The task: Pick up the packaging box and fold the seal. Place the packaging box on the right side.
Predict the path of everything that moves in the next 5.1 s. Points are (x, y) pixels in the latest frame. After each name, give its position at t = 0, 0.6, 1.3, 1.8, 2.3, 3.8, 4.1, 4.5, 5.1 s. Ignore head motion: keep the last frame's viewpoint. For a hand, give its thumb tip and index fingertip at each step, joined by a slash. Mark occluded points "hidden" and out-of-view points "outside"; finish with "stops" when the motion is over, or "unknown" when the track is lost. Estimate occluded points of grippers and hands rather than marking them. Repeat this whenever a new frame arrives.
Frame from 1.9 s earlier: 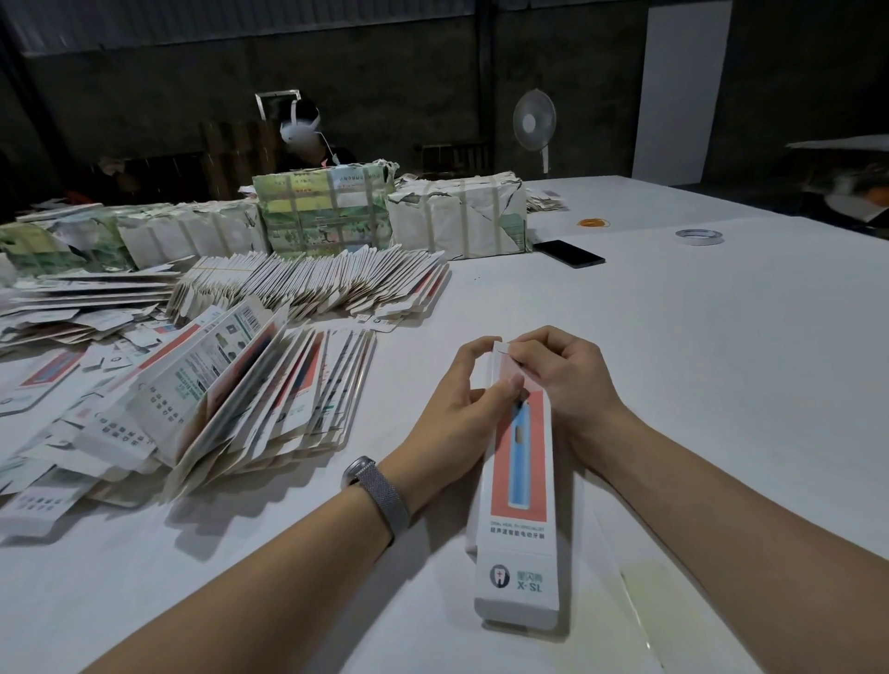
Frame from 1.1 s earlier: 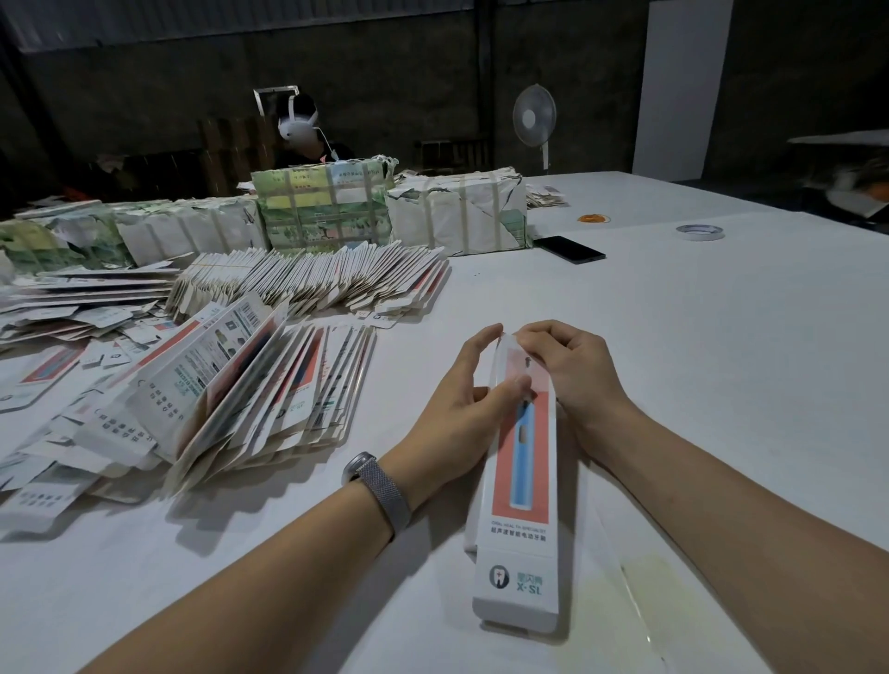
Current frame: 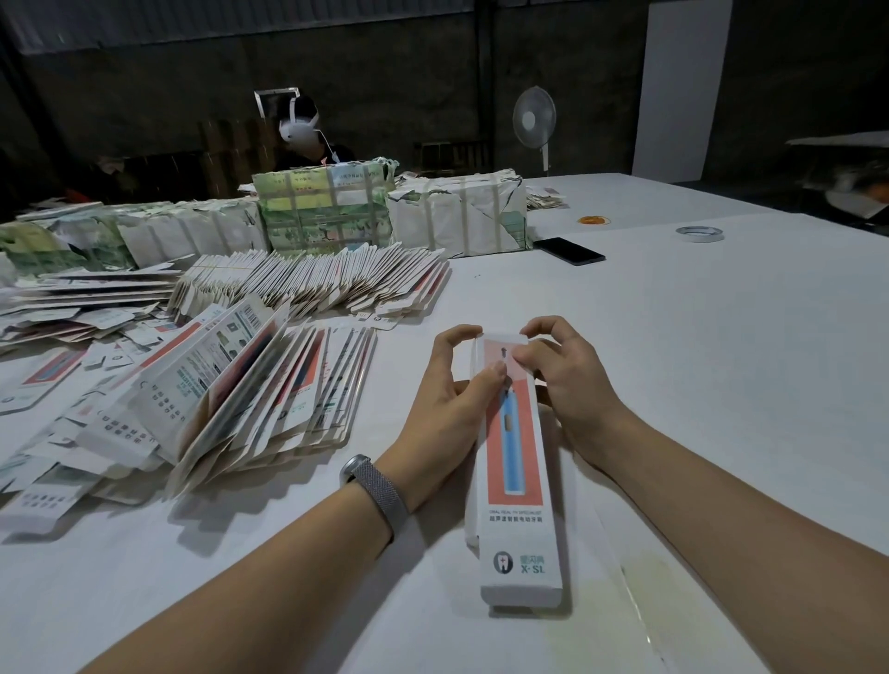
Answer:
white and red toothbrush box: (514, 463) (513, 455) (838, 421) outside outside hidden hidden hidden hidden
white and red toothbrush box: hidden hidden hidden hidden hidden hidden (328, 340) (408, 350) (500, 377)
left hand: (503, 361)/(488, 336) (497, 357)/(481, 335) (500, 364)/(510, 329) (503, 386)/(517, 381) (535, 390)/(541, 393) (370, 395)/(379, 374) (362, 383)/(356, 365) (386, 386)/(409, 348) (490, 372)/(492, 338)
right hand: (516, 343)/(521, 341) (515, 331)/(517, 340) (753, 362)/(757, 308) outside outside/(884, 332) (499, 379)/(480, 381) (501, 381)/(483, 382) (500, 380)/(482, 380) (515, 334)/(498, 327)

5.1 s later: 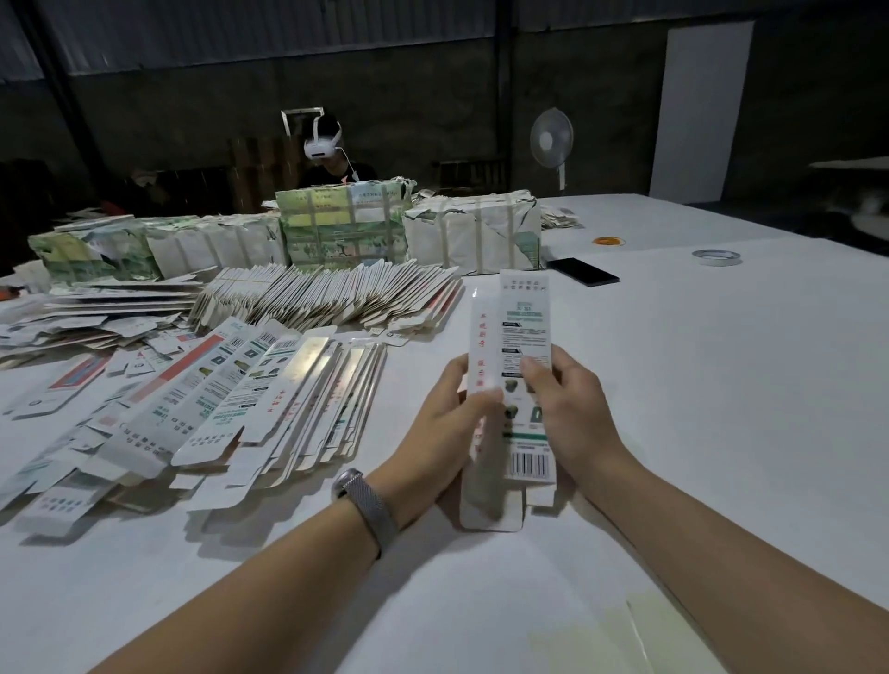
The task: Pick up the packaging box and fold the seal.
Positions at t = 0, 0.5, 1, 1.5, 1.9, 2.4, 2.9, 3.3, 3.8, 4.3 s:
white and red toothbrush box: (508, 399) (500, 414) (501, 437) (506, 442) (508, 448) (504, 451) (500, 466) (504, 471) (499, 475) (503, 483)
left hand: (499, 393)/(502, 359) (475, 345)/(514, 353) (489, 374)/(484, 371) (512, 379)/(494, 363) (502, 380)/(511, 366) (490, 366)/(485, 354) (479, 369)/(475, 348) (484, 375)/(481, 355) (486, 374)/(486, 357) (491, 376)/(493, 363)
right hand: (525, 356)/(508, 348) (508, 360)/(499, 331) (527, 354)/(491, 366) (518, 351)/(510, 322) (524, 348)/(520, 316) (509, 351)/(515, 326) (501, 357)/(500, 338) (506, 360)/(500, 354) (507, 362)/(501, 361) (512, 362)/(517, 356)

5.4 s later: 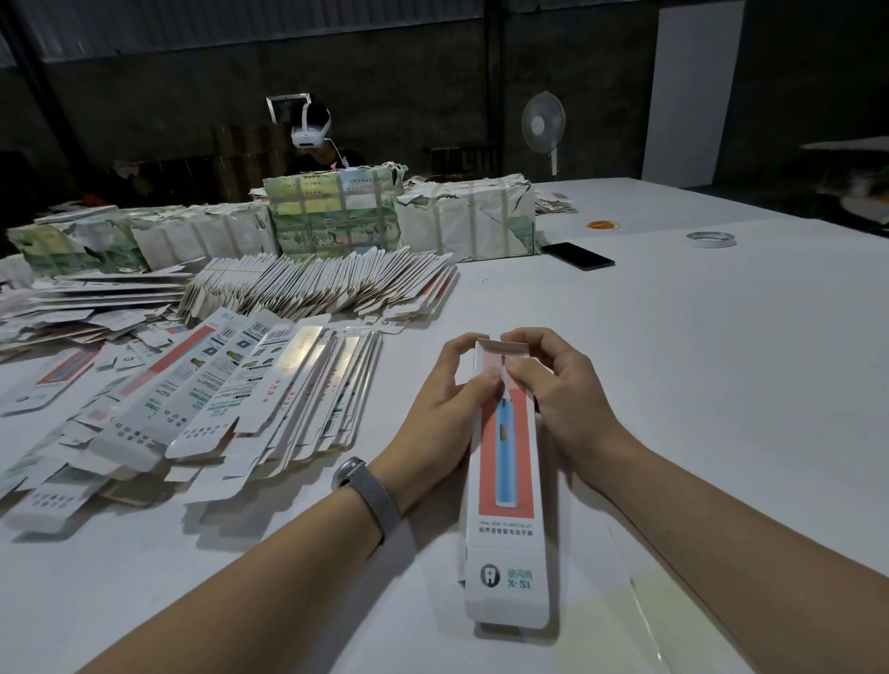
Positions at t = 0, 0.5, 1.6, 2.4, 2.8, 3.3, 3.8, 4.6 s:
white and red toothbrush box: (506, 472) (506, 481) (505, 487) (502, 492) (505, 492) (514, 472) (515, 472) (517, 428)
left hand: (494, 367)/(495, 342) (501, 371)/(504, 348) (513, 385)/(510, 350) (513, 391)/(512, 342) (518, 389)/(516, 353) (493, 366)/(484, 338) (496, 367)/(484, 339) (467, 343)/(444, 327)
right hand: (514, 355)/(503, 345) (516, 345)/(505, 358) (518, 355)/(509, 365) (527, 351)/(514, 358) (530, 347)/(517, 358) (513, 346)/(517, 338) (514, 344)/(516, 347) (466, 406)/(482, 326)

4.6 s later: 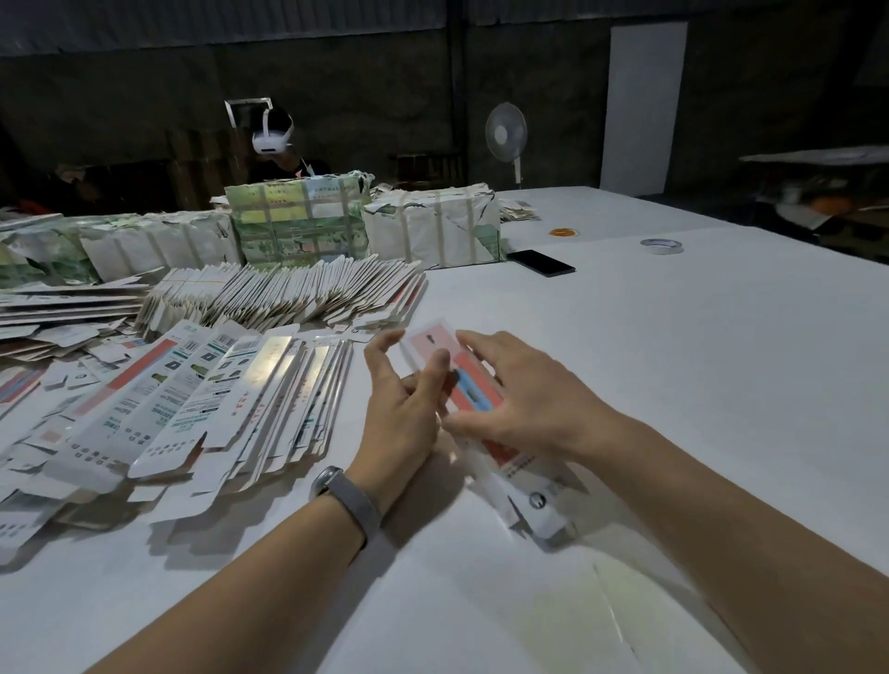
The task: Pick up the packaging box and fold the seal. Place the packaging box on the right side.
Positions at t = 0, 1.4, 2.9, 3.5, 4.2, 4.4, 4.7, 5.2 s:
white and red toothbrush box: (486, 428) outside hidden hidden hidden hidden hidden hidden
white and red toothbrush box: hidden hidden (397, 312) (473, 397) (462, 391) (466, 405) (486, 402) (475, 423)
left hand: (437, 349)/(415, 334) (454, 386)/(471, 390) (370, 346)/(402, 289) (452, 378)/(448, 358) (462, 368)/(465, 338) (463, 378)/(466, 346) (471, 379)/(482, 360) (436, 345)/(463, 353)
right hand: (438, 409)/(452, 332) outside (471, 387)/(455, 380) (501, 346)/(487, 334) (459, 362)/(467, 333) (474, 351)/(478, 327) (491, 345)/(482, 315) (468, 364)/(473, 321)

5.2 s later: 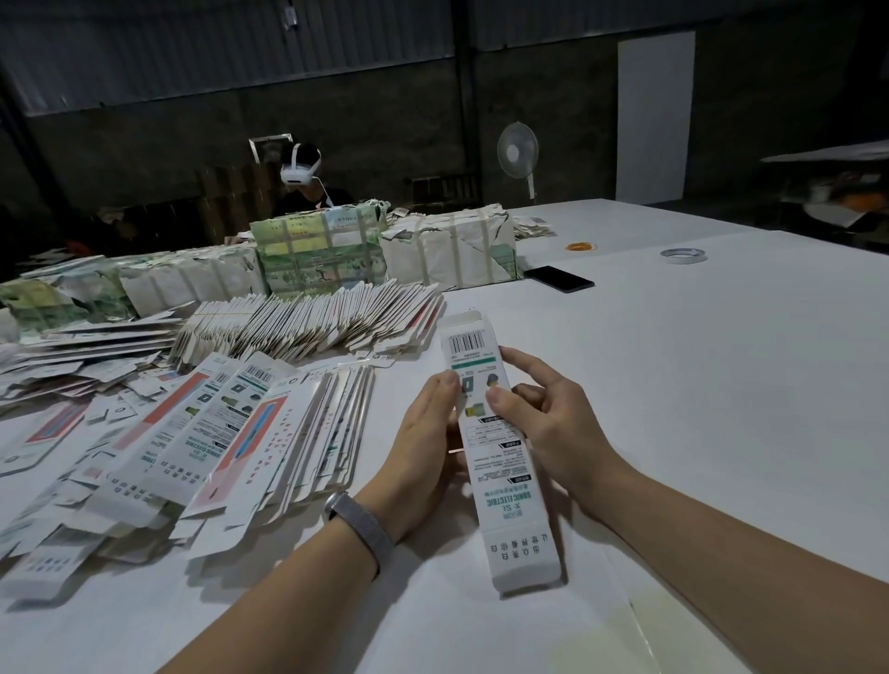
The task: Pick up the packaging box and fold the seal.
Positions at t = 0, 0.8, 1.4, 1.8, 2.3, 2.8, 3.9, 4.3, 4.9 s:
white and red toothbrush box: (497, 450) (512, 473) (516, 489) (514, 495) (511, 505) (515, 503) (523, 516) (522, 520) (512, 526)
left hand: (455, 373)/(483, 378) (488, 392)/(470, 366) (475, 391)/(487, 381) (470, 391)/(487, 385) (480, 396)/(498, 394) (472, 389)/(470, 381) (493, 400)/(499, 401) (496, 407)/(501, 405) (505, 413)/(504, 394)
right hand: (488, 390)/(491, 347) (506, 378)/(504, 347) (504, 385)/(501, 357) (504, 390)/(498, 378) (502, 389)/(509, 391) (505, 388)/(514, 361) (504, 390)/(509, 399) (505, 396)/(511, 402) (501, 393)/(499, 403)

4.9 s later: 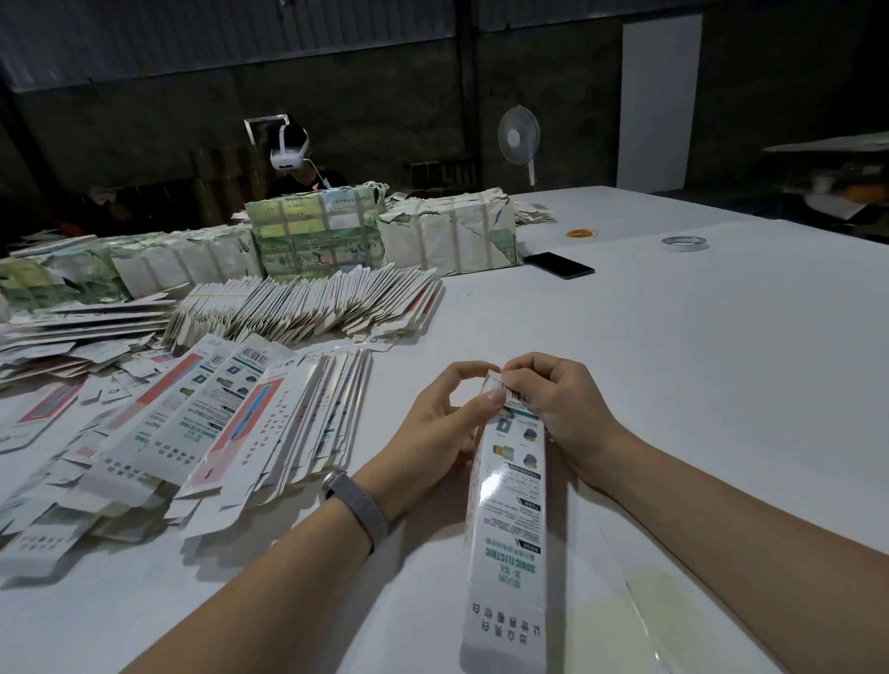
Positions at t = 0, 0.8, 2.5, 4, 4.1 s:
white and red toothbrush box: (510, 509) (515, 514) (528, 477) outside outside
left hand: (504, 396)/(504, 377) (503, 402)/(505, 378) (474, 371)/(469, 372) unknown
right hand: (500, 376)/(498, 386) (509, 374)/(505, 384) (498, 364)/(502, 358) outside (840, 363)/(825, 341)

